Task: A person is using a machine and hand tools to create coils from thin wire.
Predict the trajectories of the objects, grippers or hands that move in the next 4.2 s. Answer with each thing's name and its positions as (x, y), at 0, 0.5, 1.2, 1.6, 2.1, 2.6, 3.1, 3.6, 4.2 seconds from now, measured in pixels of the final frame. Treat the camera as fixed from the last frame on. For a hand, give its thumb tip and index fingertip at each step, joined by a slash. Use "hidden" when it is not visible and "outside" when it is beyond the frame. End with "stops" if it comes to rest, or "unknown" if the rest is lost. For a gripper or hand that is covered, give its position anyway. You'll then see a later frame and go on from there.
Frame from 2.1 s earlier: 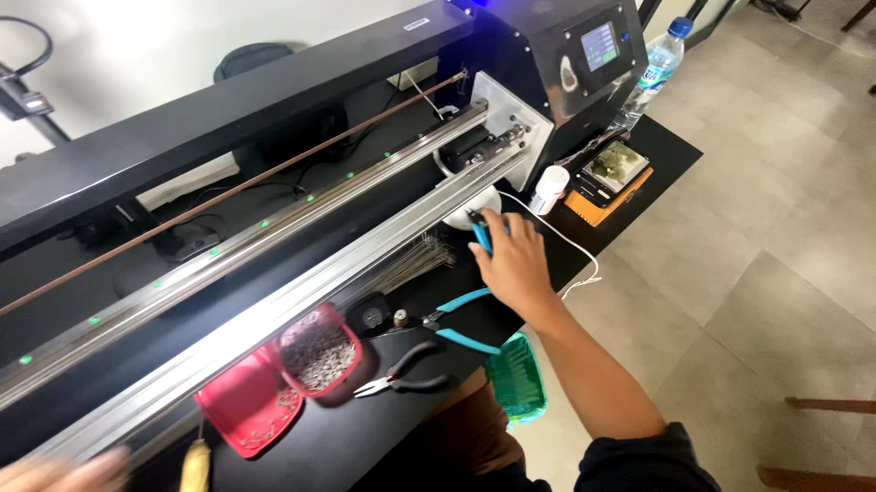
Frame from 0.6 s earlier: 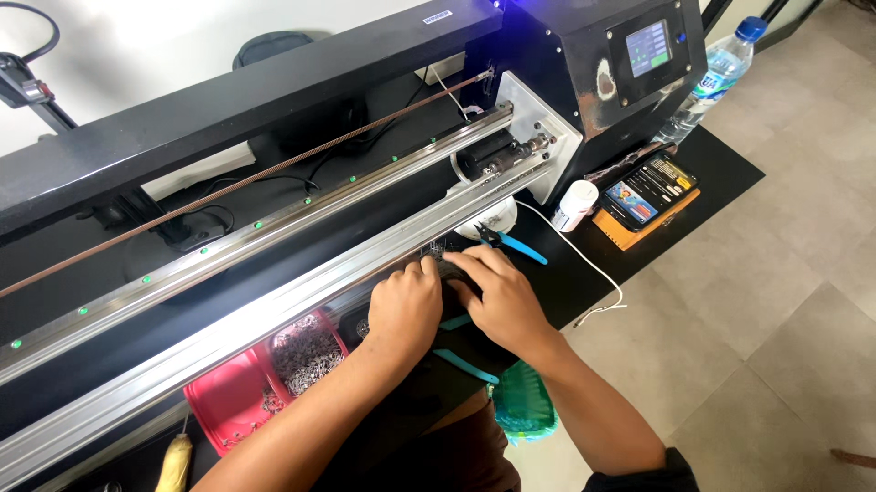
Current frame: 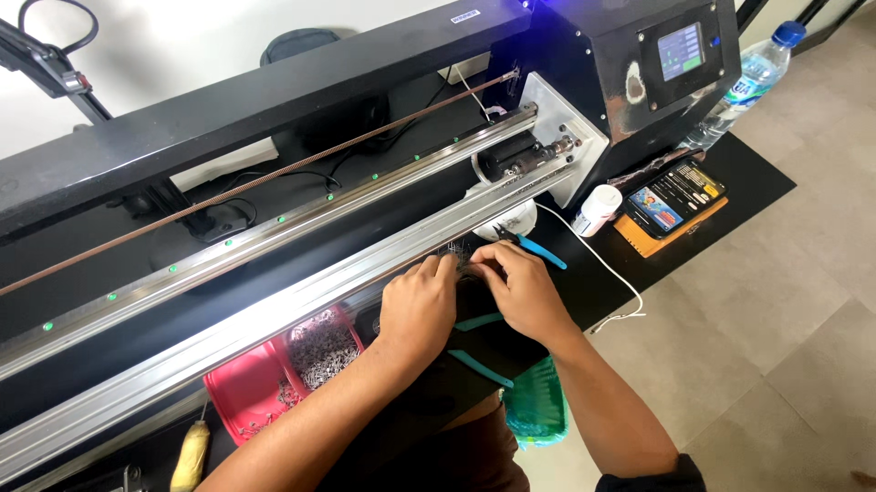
long thin steel wire: hidden hidden (477, 255) (548, 256) (468, 329) (336, 450) outside outside outside
left hand: (450, 276)/(447, 268) (453, 270)/(450, 272) (464, 265)/(464, 257) (501, 261)/(502, 263) (499, 293)/(501, 290) outside outside outside outside
right hand: (480, 265)/(470, 263) (479, 261)/(476, 254) (487, 254)/(481, 258) (620, 259)/(610, 253) unknown

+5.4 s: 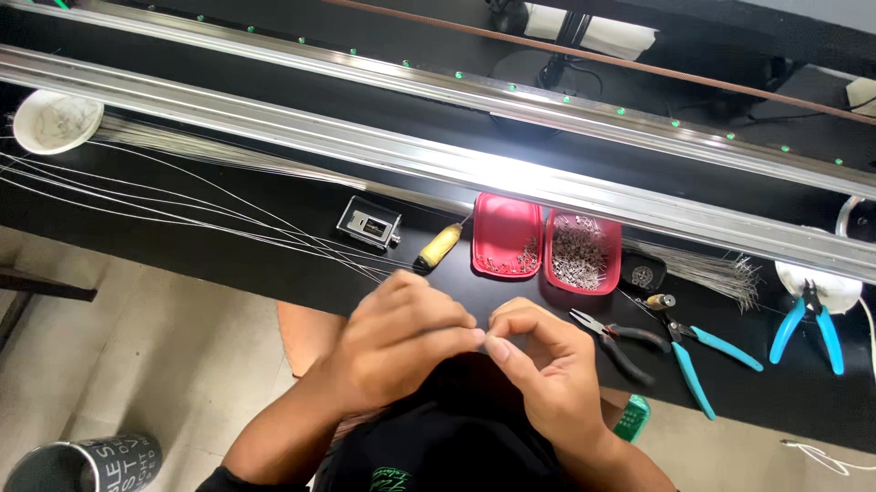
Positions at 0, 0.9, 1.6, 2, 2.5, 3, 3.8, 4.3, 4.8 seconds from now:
long thin steel wire: (485, 342) (456, 323) outside (100, 143) (94, 146) (97, 141) (512, 110) (872, 206) outside
left hand: (457, 337)/(476, 339) (443, 319)/(443, 327) outside outside outside outside (462, 150)/(477, 112) (831, 190)/(836, 195) outside
right hand: (491, 339)/(490, 347) (467, 330)/(464, 333) (72, 127)/(101, 132) (9, 59)/(23, 73) outside/(16, 66) (18, 60)/(31, 72) (546, 123)/(543, 124) outside outside

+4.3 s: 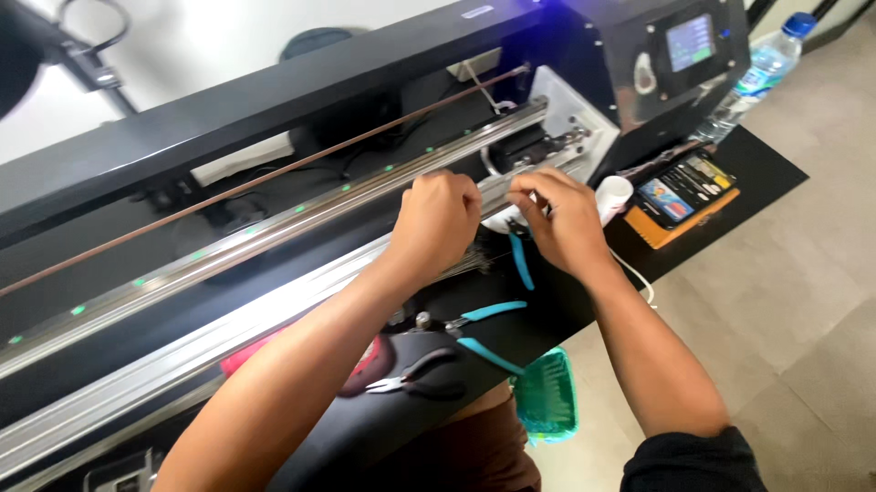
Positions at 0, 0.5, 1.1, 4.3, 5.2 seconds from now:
long thin steel wire: (493, 201) (549, 157) (555, 158) (538, 163) (564, 156)
left hand: (467, 205)/(476, 203) (529, 166)/(539, 173) (541, 163)/(549, 165) (195, 319)/(203, 263) (546, 160)/(552, 160)
right hand: (508, 194)/(506, 193) (696, 79)/(754, 40) (581, 162)/(581, 143) (565, 154)/(555, 151) (586, 149)/(580, 157)

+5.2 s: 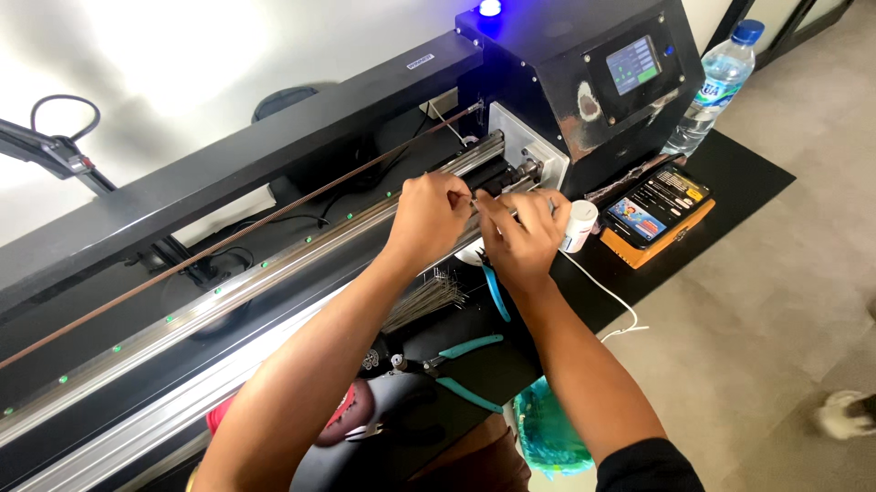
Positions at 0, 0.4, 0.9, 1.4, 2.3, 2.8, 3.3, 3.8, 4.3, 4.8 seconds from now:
long thin steel wire: (472, 200) (475, 207) (475, 202) (460, 204) (424, 229) (449, 212) (446, 215) (446, 215) (448, 218) (445, 223)
left hand: (461, 203)/(468, 201) (464, 212)/(471, 203) (464, 204)/(472, 201) (458, 203)/(457, 206) (400, 253)/(401, 250) (436, 219)/(440, 220) (437, 218)/(441, 220) (437, 220)/(442, 221) (435, 218)/(441, 221) (433, 245)/(428, 230)
right hand: (485, 194)/(480, 203) (483, 206)/(480, 206) (498, 228)/(481, 208) (480, 192)/(474, 201) (463, 193)/(466, 203) (467, 195)/(465, 202) (471, 201)/(464, 199) (464, 198)/(463, 202) (473, 191)/(472, 193) (594, 102)/(638, 70)

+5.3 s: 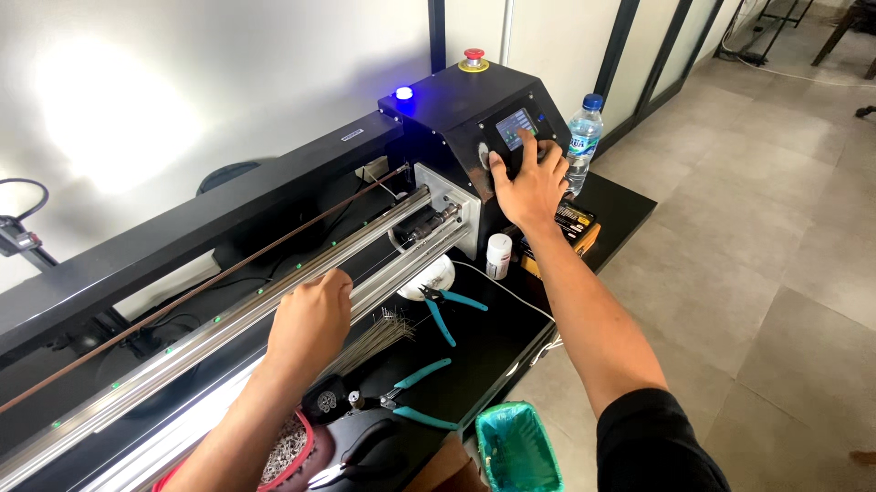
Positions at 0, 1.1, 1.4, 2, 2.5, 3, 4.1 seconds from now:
long thin steel wire: (355, 286) (399, 251) (411, 242) stops
left hand: (343, 290)/(346, 294) (389, 257)/(384, 250) (395, 250)/(392, 242) (395, 250)/(389, 235) (389, 252)/(393, 231) (395, 251)/(392, 231) (400, 279)/(392, 236)
right hand: (495, 154)/(521, 133) (486, 137)/(515, 136) stops

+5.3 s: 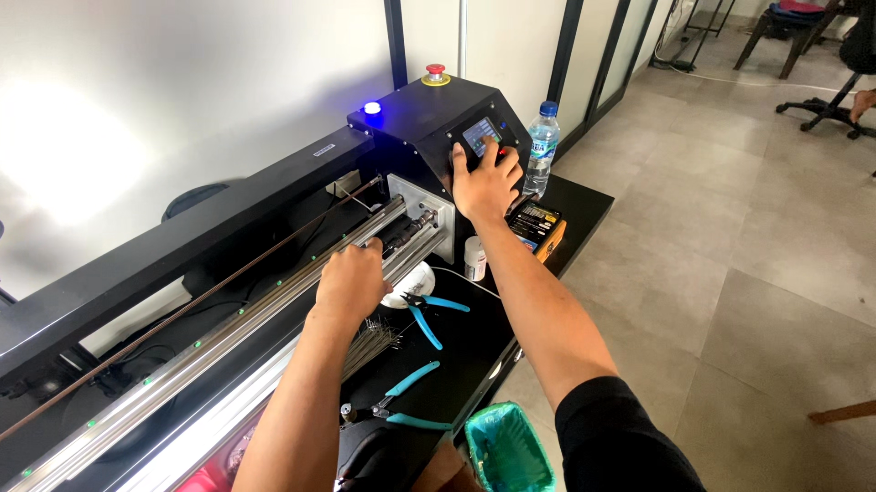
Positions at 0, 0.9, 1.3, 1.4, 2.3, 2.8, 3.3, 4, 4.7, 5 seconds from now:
left hand: (380, 289)/(371, 248) (382, 288)/(371, 249) (380, 287)/(372, 249) (380, 289)/(372, 250) (378, 289)/(371, 251) (381, 284)/(370, 241) (233, 394)/(222, 411) (233, 403)/(223, 395) (267, 396)/(242, 383) (269, 402)/(249, 367)

